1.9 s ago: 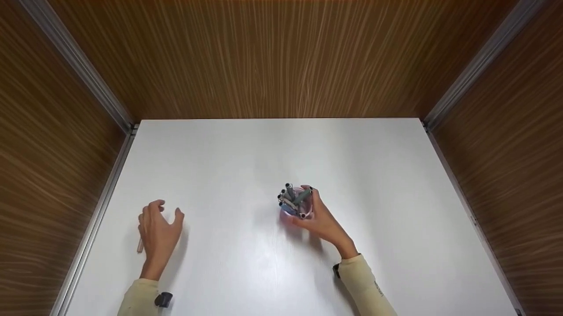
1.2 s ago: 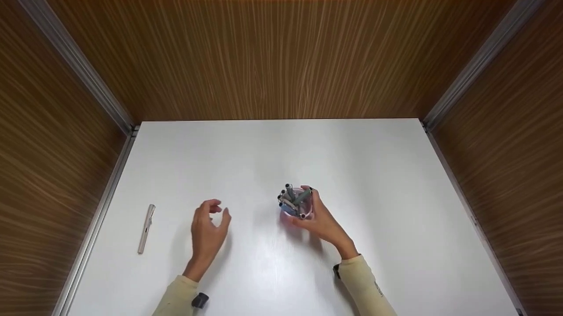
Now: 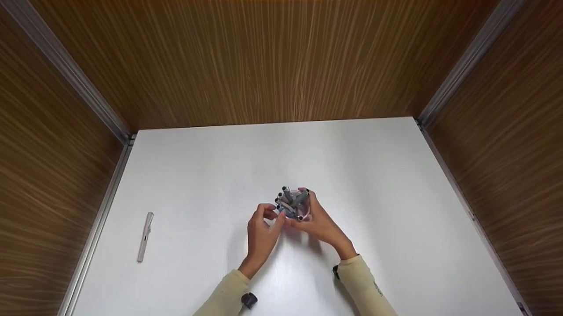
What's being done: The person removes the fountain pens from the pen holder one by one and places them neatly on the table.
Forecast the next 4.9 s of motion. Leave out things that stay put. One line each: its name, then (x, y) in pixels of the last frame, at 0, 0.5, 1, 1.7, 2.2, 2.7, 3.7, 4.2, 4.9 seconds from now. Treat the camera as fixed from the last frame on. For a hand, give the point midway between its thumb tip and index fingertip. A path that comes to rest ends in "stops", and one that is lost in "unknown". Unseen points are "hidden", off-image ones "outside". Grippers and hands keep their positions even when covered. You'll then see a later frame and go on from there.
blue fountain pen: (286, 212) (286, 212) (286, 211) (285, 210) (283, 208) (276, 201) (240, 197) (219, 198) (195, 221)
left hand: (285, 208) (288, 206) (293, 207) (288, 204) (286, 202) (278, 194) (247, 192) (232, 202) (200, 215)

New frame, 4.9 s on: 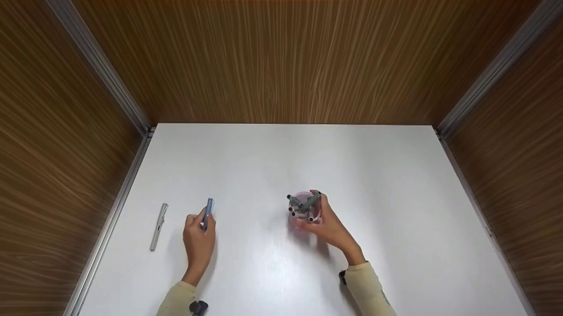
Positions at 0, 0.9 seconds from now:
blue fountain pen: (208, 215) (177, 219)
left hand: (214, 209) (182, 217)

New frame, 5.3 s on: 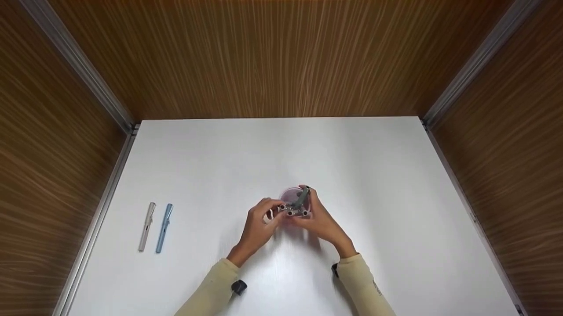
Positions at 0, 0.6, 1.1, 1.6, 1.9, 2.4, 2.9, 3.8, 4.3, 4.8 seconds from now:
beige fountain pen: (286, 208) (285, 207) (283, 204) (282, 201) (276, 200) (266, 197) (252, 202) (227, 211) (210, 218) (191, 218)
left hand: (291, 206) (291, 205) (288, 200) (286, 197) (279, 193) (268, 196) (257, 199) (235, 208) (218, 215) (197, 218)

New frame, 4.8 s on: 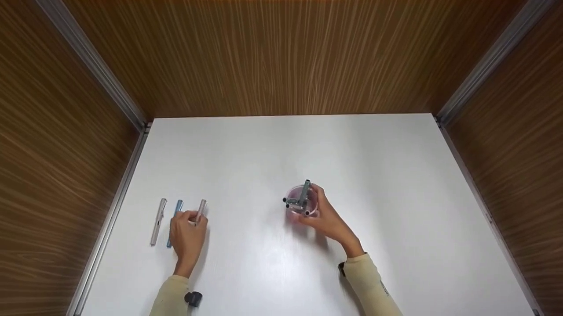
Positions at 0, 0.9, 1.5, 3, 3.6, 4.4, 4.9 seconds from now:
beige fountain pen: (200, 214) (193, 213) (194, 213) (192, 225) stops
left hand: (206, 214) (197, 215) (198, 212) (228, 205) (259, 208) (285, 205) (289, 203)

